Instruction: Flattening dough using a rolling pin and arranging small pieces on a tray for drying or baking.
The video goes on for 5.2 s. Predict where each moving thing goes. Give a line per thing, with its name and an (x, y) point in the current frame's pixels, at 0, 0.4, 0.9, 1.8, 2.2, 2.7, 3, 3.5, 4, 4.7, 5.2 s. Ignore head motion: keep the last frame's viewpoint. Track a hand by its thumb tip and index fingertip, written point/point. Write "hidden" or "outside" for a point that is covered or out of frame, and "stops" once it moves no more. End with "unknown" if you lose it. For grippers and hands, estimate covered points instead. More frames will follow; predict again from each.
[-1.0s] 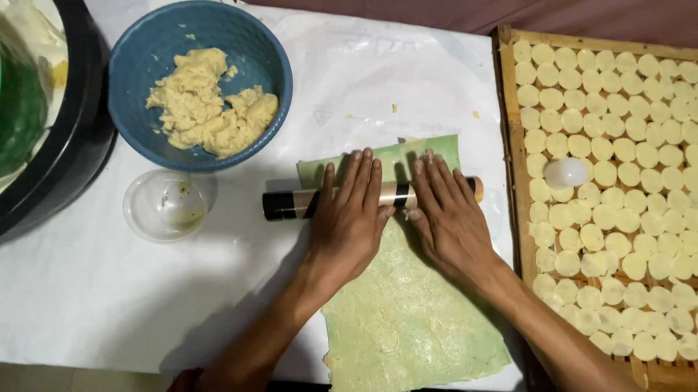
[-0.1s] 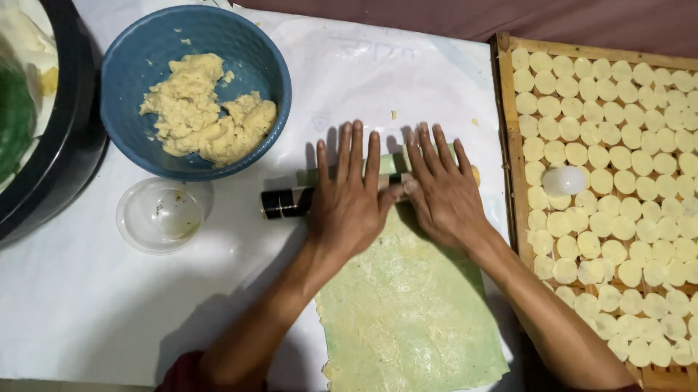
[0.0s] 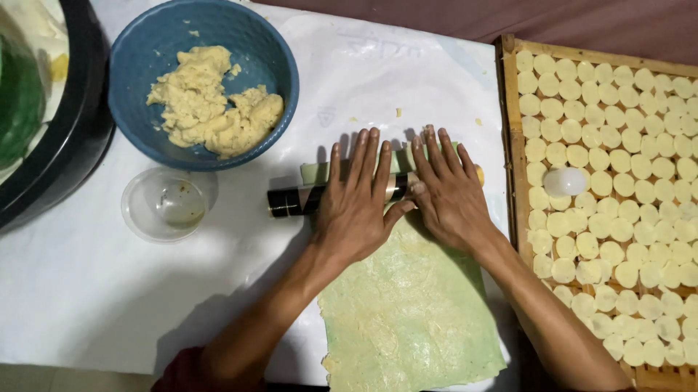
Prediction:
black-striped rolling pin: (376, 191) (368, 189) (375, 189) (376, 187) (370, 206) (368, 216) (369, 213) (366, 211) (366, 170) (352, 162) (357, 151)
small pinch of dough: hidden hidden hidden (243, 85) (369, 109) (402, 167) (404, 170) (406, 176) hidden hidden hidden
left hand: (417, 203)/(391, 144) (378, 204)/(367, 210) (389, 200)/(382, 186) (368, 217)/(359, 210) (386, 221)/(386, 196) (389, 231)/(387, 203) (382, 233)/(384, 201) (377, 232)/(385, 198) (376, 190)/(385, 153) (387, 167)/(370, 122) (390, 132)/(363, 90)
right hand: (413, 183)/(412, 139) (335, 124)/(340, 77) (235, 105)/(247, 99) (252, 111)/(247, 108) (370, 113)/(371, 101) (409, 182)/(407, 172) (413, 191)/(406, 183) (432, 185)/(420, 167) (423, 152)/(422, 123) (406, 139)/(418, 106) (413, 101)/(422, 65)

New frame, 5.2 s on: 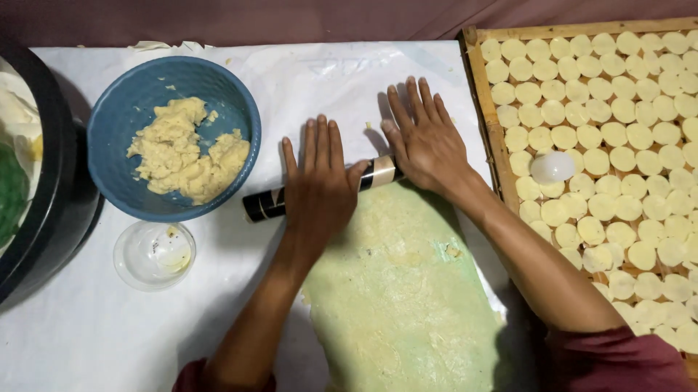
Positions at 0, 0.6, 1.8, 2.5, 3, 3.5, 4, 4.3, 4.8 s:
black-striped rolling pin: (338, 182) (340, 169) (342, 216) (344, 172) (341, 153) (334, 152) (332, 152) (335, 152) (339, 152)
thin dough scrap: hidden hidden (375, 161) (375, 161) (375, 161) (394, 147) (415, 131) (461, 167) (465, 260)
left hand: (366, 159)/(333, 123) (346, 133)/(328, 114) (367, 220)/(342, 183) (342, 126)/(315, 107) (342, 162)/(322, 146) (338, 159)/(318, 143) (333, 157)/(315, 145) (334, 160)/(317, 147) (337, 160)/(320, 150)
right hand: (384, 125)/(390, 86) (382, 86)/(392, 69) (390, 189)/(396, 145) (387, 82)/(403, 71) (441, 119)/(454, 120) (368, 169)/(383, 159) (421, 136)/(420, 122) (464, 168)/(464, 183) (457, 266)/(458, 259)

